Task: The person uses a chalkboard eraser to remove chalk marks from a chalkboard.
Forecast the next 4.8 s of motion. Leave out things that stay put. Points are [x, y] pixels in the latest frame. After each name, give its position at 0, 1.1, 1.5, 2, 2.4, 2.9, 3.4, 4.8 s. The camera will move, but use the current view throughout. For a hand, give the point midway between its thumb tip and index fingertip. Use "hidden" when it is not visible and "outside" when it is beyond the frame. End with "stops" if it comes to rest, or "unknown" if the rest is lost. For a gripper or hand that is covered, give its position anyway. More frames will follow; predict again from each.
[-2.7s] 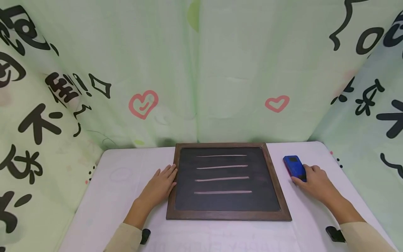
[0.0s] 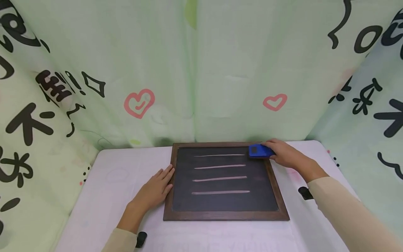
blue chalkboard eraser: [262, 150] [243, 152] [233, 152] [216, 152] [199, 153] [189, 153] [193, 154] [247, 151]
right hand: [269, 149] [250, 150] [240, 151] [223, 152] [207, 153] [198, 153] [202, 154] [254, 151]

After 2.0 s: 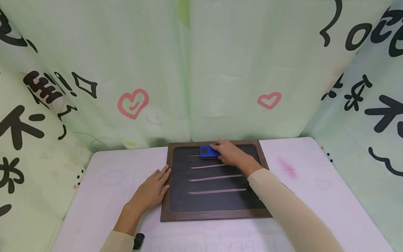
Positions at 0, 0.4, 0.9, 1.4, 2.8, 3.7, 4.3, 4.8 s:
blue chalkboard eraser: [212, 151] [196, 152] [185, 152] [190, 153] [243, 149] [239, 149] [217, 151] [193, 153]
right hand: [219, 151] [203, 152] [194, 152] [198, 153] [250, 148] [247, 149] [225, 151] [201, 154]

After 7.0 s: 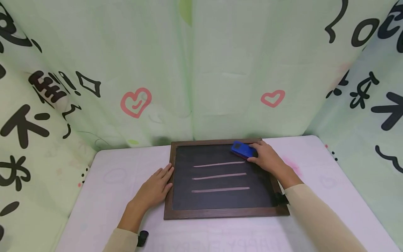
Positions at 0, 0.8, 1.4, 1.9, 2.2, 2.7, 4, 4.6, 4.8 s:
blue chalkboard eraser: [244, 150] [247, 152] [246, 159] [239, 158] [226, 159] [201, 161] [191, 161] [223, 156] [233, 156]
right hand: [252, 151] [255, 154] [255, 160] [248, 160] [235, 161] [210, 162] [202, 162] [232, 157] [243, 157]

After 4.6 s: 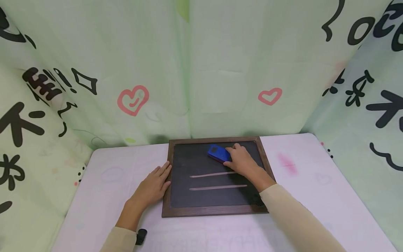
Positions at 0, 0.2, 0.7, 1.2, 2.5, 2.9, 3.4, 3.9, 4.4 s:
blue chalkboard eraser: [220, 154] [231, 154] [246, 154] [242, 153] [188, 157] [185, 161] [190, 163] [210, 160] [236, 157]
right hand: [230, 155] [241, 155] [255, 155] [251, 155] [197, 157] [195, 160] [199, 161] [220, 159] [244, 158]

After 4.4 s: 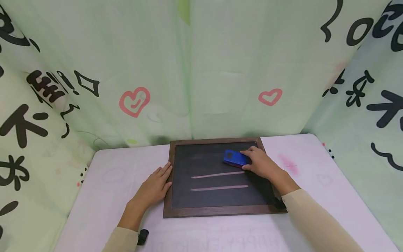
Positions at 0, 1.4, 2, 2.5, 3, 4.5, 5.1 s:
blue chalkboard eraser: [237, 158] [250, 168] [251, 171] [250, 171] [240, 172] [186, 176] [198, 174]
right hand: [245, 159] [259, 169] [259, 171] [258, 171] [247, 171] [195, 174] [208, 172]

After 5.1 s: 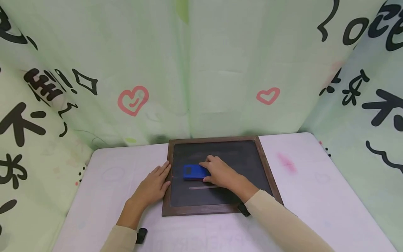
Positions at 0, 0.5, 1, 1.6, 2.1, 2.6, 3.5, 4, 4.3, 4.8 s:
blue chalkboard eraser: [196, 172] [229, 168] [248, 165] [237, 166] [208, 166] [185, 169] [188, 176] [211, 174] [229, 172] [248, 169]
right hand: [206, 171] [238, 167] [257, 165] [245, 166] [217, 168] [195, 169] [198, 173] [219, 172] [238, 171] [256, 170]

